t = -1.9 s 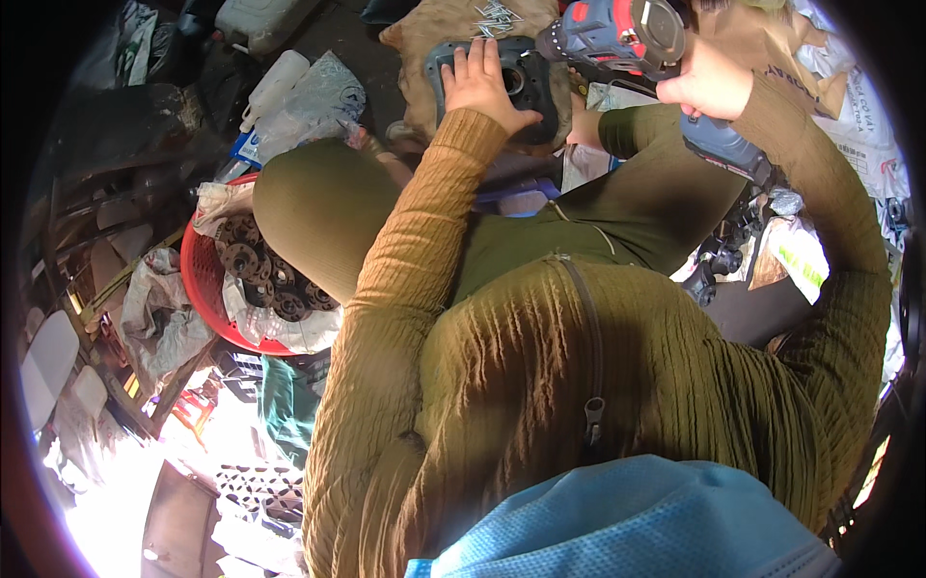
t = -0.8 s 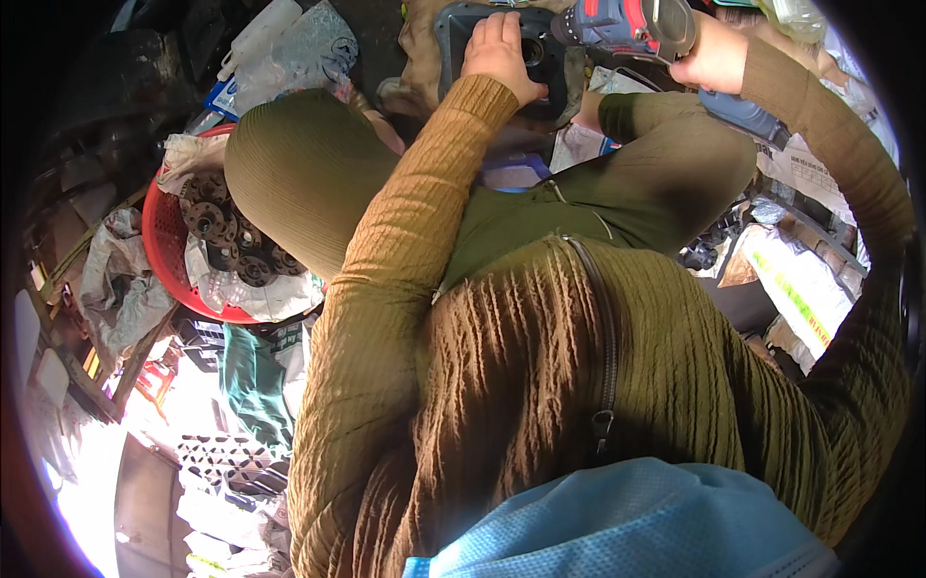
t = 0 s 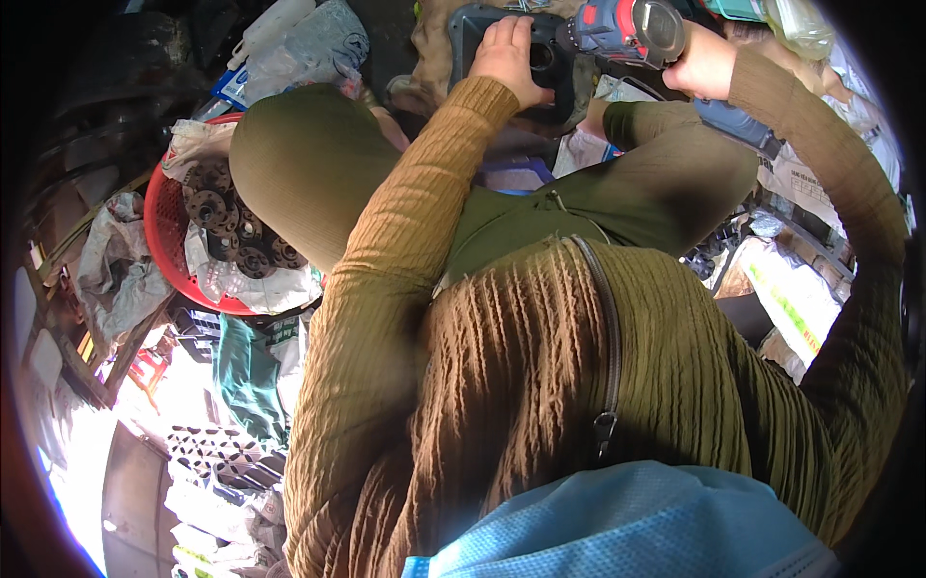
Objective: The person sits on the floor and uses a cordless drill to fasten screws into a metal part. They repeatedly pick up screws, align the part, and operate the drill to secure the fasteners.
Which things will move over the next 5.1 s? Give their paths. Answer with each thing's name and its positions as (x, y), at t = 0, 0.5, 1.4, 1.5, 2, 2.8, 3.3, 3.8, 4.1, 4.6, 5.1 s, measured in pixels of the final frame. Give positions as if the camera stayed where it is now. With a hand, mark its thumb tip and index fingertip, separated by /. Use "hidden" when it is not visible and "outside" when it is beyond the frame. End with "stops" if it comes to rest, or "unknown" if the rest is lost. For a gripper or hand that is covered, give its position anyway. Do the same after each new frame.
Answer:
blue and red cordless drill: (639, 39) (751, 134) (771, 205) (774, 206) (766, 178) (771, 181) (751, 139) (677, 98) (660, 85) (656, 84) (644, 80)
small silver screw: hidden hidden hidden hidden hidden (625, 44) (603, 51) hidden hidden hidden hidden
left hand: (551, 89)/(527, 15) outside outside outside outside (611, 51)/(612, 37) (589, 68)/(617, 34) (489, 94)/(496, 14) (525, 92)/(512, 10) (529, 78)/(520, 18) (529, 75)/(517, 15)
right hand: (667, 76)/(631, 46) (732, 191)/(729, 169) (733, 260)/(732, 231) (735, 262)/(736, 232) (731, 233)/(730, 209) (737, 228)/(735, 212) (732, 198)/(727, 193) (681, 153)/(680, 150) (678, 144)/(676, 137) (676, 132)/(669, 112) (667, 128)/(662, 126)

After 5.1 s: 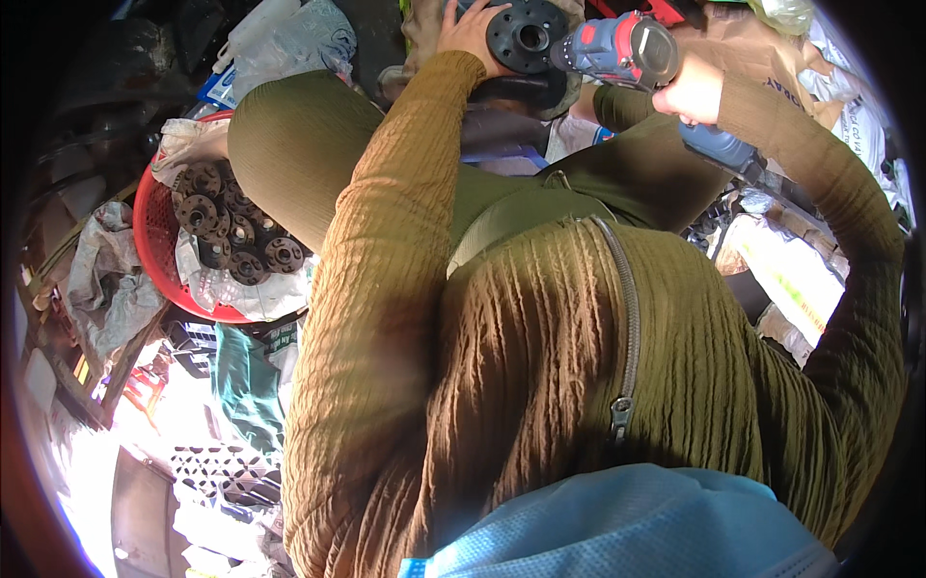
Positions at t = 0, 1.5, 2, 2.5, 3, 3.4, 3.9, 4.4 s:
blue and red cordless drill: (637, 56) (753, 148) (755, 127) (758, 129) (728, 87) (642, 19) outside outside
left hand: (519, 60)/(505, 3) outside (593, 11)/(594, 5) (597, 33)/(600, 4) outside (507, 74)/(509, 2) (518, 65)/(515, 11) (517, 60)/(517, 14)
right hand: (662, 101)/(656, 99) (724, 200)/(724, 176) (732, 179)/(722, 167) (732, 182)/(724, 167) (715, 138)/(710, 141) (652, 72)/(640, 53) (649, 43)/(618, 21) (646, 35)/(618, 7)

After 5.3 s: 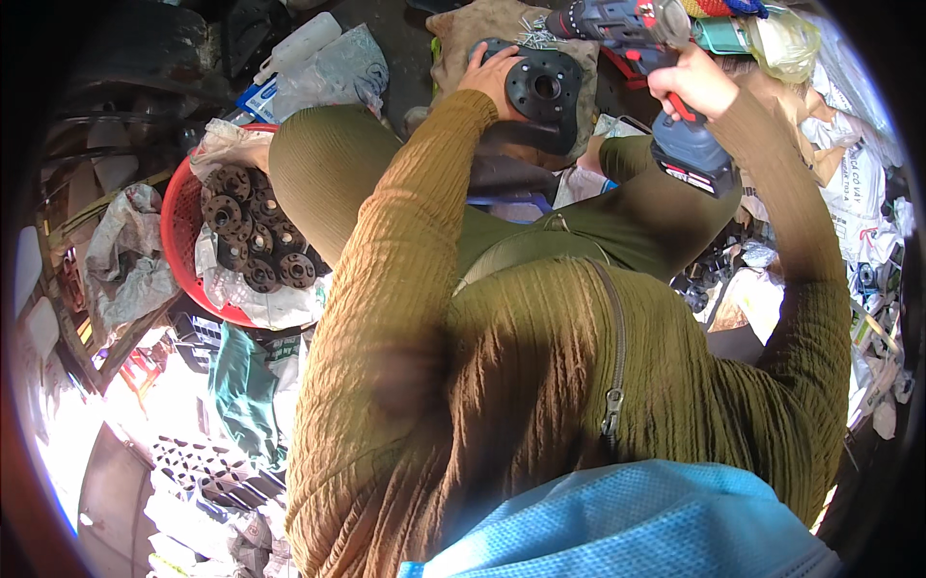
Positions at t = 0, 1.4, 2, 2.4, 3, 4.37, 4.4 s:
blue and red cordless drill: (645, 39) (727, 93) (728, 114) (711, 117) (634, 106) (588, 91) (587, 90)
black horn-shaped part with round flange: (538, 94) (577, 133) (577, 133) (577, 133) (577, 133) (526, 108) (530, 105)
small silver screw: hidden (564, 9) (567, 13) (550, 34) hidden hidden hidden
left hand: (529, 117)/(531, 63) (547, 2)/(553, 10) (552, 1)/(564, 12) (516, 17)/(554, 30) outside (490, 83)/(481, 44) (501, 108)/(493, 58)
right hand: (653, 83)/(633, 57) (697, 142)/(691, 133) (694, 156)/(688, 140) (688, 164)/(685, 149) (646, 150)/(633, 132) (633, 124)/(608, 101) (632, 124)/(608, 103)

